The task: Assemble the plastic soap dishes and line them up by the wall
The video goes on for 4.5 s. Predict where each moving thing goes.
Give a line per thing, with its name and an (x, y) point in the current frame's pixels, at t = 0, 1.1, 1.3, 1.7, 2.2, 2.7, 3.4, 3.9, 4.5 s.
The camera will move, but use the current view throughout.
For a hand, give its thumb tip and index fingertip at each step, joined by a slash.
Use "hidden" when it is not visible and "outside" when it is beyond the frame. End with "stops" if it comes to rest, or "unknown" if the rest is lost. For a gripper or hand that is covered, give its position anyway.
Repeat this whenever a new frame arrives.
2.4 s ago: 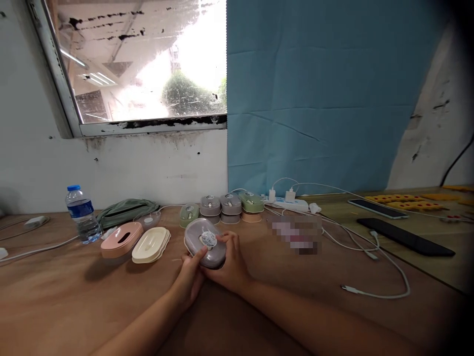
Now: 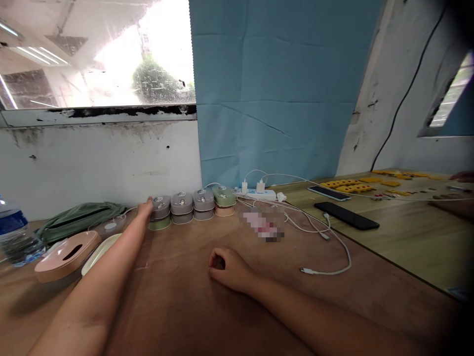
cream soap dish base: (100, 253) (98, 254) (101, 250) (175, 298) (179, 292) (180, 288) (178, 310) stops
pink slotted soap dish tray: (68, 254) (68, 254) (68, 254) (68, 254) (68, 252) (63, 241) (178, 280) (182, 280) (178, 282)
left hand: (153, 197)/(151, 198) (121, 259)/(123, 252) (132, 262)/(137, 253) (170, 325)/(181, 317) (88, 251)/(63, 246) (82, 248)/(48, 247) (169, 312)/(168, 258) (171, 304)/(171, 259) (169, 307)/(172, 261)
right hand: (214, 271)/(212, 269) (214, 270)/(210, 268) (215, 269)/(210, 269) (209, 299)/(203, 291) (210, 303)/(207, 297) (210, 298)/(208, 294) (207, 302)/(199, 263) (211, 302)/(204, 267) (209, 301)/(203, 268)

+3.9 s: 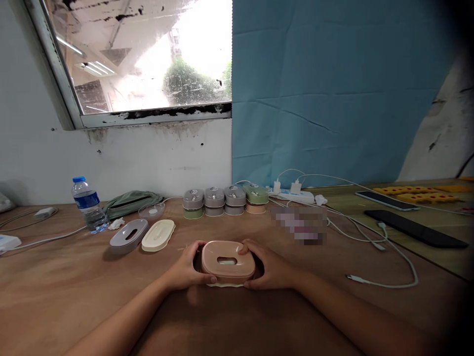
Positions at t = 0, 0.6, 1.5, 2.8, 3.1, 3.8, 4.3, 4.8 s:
pink slotted soap dish tray: (227, 261) (226, 261) (231, 261) (216, 261) (216, 261) (222, 264) stops
clear lid with sticker: (152, 211) (152, 211) (156, 211) (222, 224) (247, 245) (222, 253) (221, 256) (221, 257)
left hand: (213, 281)/(209, 244) (212, 283)/(211, 246) (146, 219)/(153, 208) (202, 243)/(197, 242) (229, 282)/(235, 284) (201, 258)/(201, 235) (207, 274)/(207, 241) (207, 277)/(209, 245)
right hand: (249, 287)/(242, 256) (247, 286)/(240, 256) (248, 291)/(239, 257) (243, 267)/(238, 239) (247, 280)/(241, 238) (240, 277)/(230, 242) (240, 276)/(229, 245) (244, 286)/(232, 248)

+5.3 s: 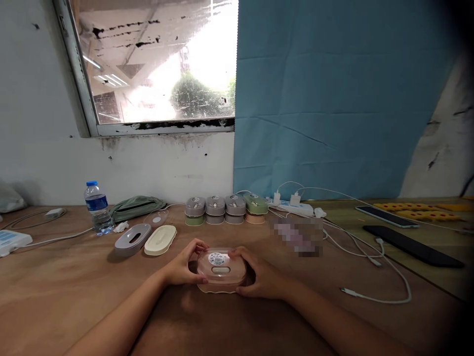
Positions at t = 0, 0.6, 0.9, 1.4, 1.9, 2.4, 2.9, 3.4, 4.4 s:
cream soap dish base: (220, 291) (222, 291) (223, 295) (223, 295) (239, 259) (238, 251) hidden hidden hidden
pink slotted soap dish tray: (221, 271) (223, 272) (225, 273) (226, 273) (244, 248) (242, 239) (175, 233) (168, 225) (174, 214)
clear lid with sticker: (220, 264) (223, 265) (225, 266) (225, 266) (244, 241) (243, 233) (175, 229) (169, 220) (175, 210)
cream soap dish base: (160, 239) (160, 239) (165, 236) (165, 237) (194, 257) (197, 271) stops
left hand: (206, 283)/(208, 250) (204, 280)/(208, 249) (180, 236)/(177, 230) (173, 241)/(168, 231) (198, 271)/(200, 247) (166, 233)/(171, 225) (157, 228)/(159, 224) stops
right hand: (242, 292)/(231, 258) (242, 298)/(235, 262) (242, 305)/(239, 266) (241, 300)/(238, 262) (252, 262)/(256, 240) (247, 252)/(255, 233) (173, 244)/(183, 224) (169, 236)/(172, 223) (169, 234)/(169, 219)

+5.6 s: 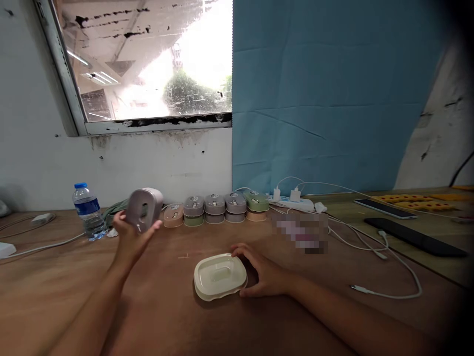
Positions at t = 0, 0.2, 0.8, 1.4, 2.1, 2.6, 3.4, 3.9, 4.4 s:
cream soap dish base: (220, 276) (224, 283) (224, 293) (223, 291) stops
gray slotted soap dish tray: (144, 209) (215, 255) (225, 271) (227, 270) (228, 269) (224, 265) (224, 265) (224, 265) (227, 268)
clear lid with sticker: (146, 225) (146, 225) (146, 225) (145, 228) (212, 238) (229, 253) (244, 251) (233, 240) (225, 260)
left hand: (161, 223)/(125, 209) (211, 277)/(196, 235) (217, 275)/(209, 243) (149, 240)/(151, 225) (195, 233)/(187, 229) (209, 247)/(203, 233) (240, 295)/(238, 278) (211, 261)/(202, 234) (213, 287)/(211, 243)
right hand: (245, 298)/(234, 260) (247, 277)/(242, 241) (243, 293)/(234, 261) (244, 295)/(236, 263) (244, 294)/(234, 254) (246, 249)/(242, 234) (253, 272)/(248, 225) (244, 278)/(242, 229) (242, 284)/(232, 250)

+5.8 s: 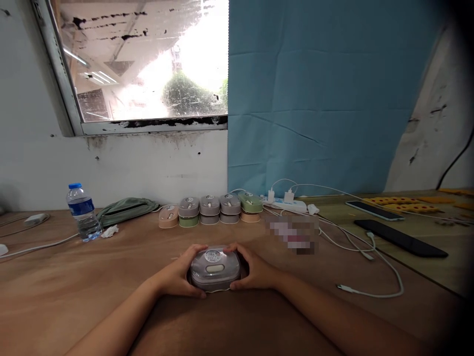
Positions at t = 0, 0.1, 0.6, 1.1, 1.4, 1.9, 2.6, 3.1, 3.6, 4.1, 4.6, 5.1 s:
cream soap dish base: (216, 289) (216, 289) (193, 252) hidden hidden hidden hidden hidden hidden hidden hidden hidden
gray slotted soap dish tray: (215, 269) (215, 269) (190, 239) (160, 210) (168, 208) stops
clear lid with sticker: (215, 261) (215, 261) (188, 233) (159, 206) (167, 203) stops
left hand: (202, 300)/(207, 248) (202, 299)/(207, 248) (185, 258)/(179, 226) (167, 216)/(147, 206) (175, 214)/(156, 204) (177, 215)/(156, 202) (165, 222)/(156, 218) (205, 264)/(201, 272) (197, 263)/(192, 269) (197, 262)/(191, 269) (197, 263)/(191, 268) (170, 228)/(165, 223)
right hand: (234, 292)/(226, 254) (234, 291)/(226, 253) (238, 262)/(239, 237) (236, 256)/(233, 250) (231, 270)/(231, 265) (231, 269)/(232, 267) (232, 275)/(232, 271) (234, 267)/(242, 273) stops

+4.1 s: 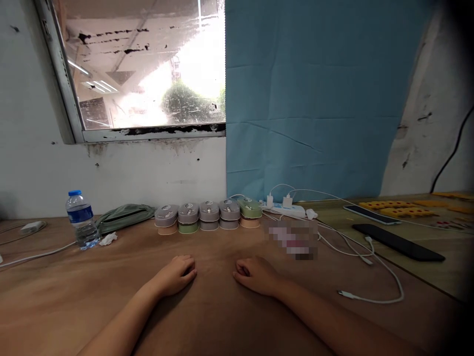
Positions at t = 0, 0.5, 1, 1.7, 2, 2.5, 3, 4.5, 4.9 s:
pink slotted soap dish tray: (167, 229) (167, 229) (167, 229) (167, 229) (167, 229) (167, 229) (167, 229) (148, 227) (179, 235)
clear lid with sticker: (168, 218) (168, 218) (168, 218) (168, 218) (168, 218) (168, 218) (168, 218) (147, 222) (178, 226)
gray slotted soap dish tray: (166, 217) (166, 217) (166, 217) (168, 216) (163, 216) (168, 223) (229, 271) (227, 267) (227, 271)
clear lid with sticker: (166, 212) (166, 212) (166, 212) (168, 212) (163, 211) (165, 219) (229, 261) (226, 258) (226, 262)
left hand: (197, 270)/(192, 277) (197, 270)/(191, 276) (170, 235)/(164, 229) (172, 222)/(163, 211) (167, 221)/(155, 212) (169, 234)/(154, 226) (208, 294)/(210, 258) (156, 232)/(141, 224) (175, 249)/(169, 228)
right hand: (238, 274)/(244, 280) (238, 273)/(245, 280) (237, 274)/(244, 280) (236, 275)/(244, 281) (237, 275)/(244, 280) (237, 273)/(243, 276) (245, 253)/(242, 242) (237, 286)/(233, 249) (240, 296)/(234, 251)

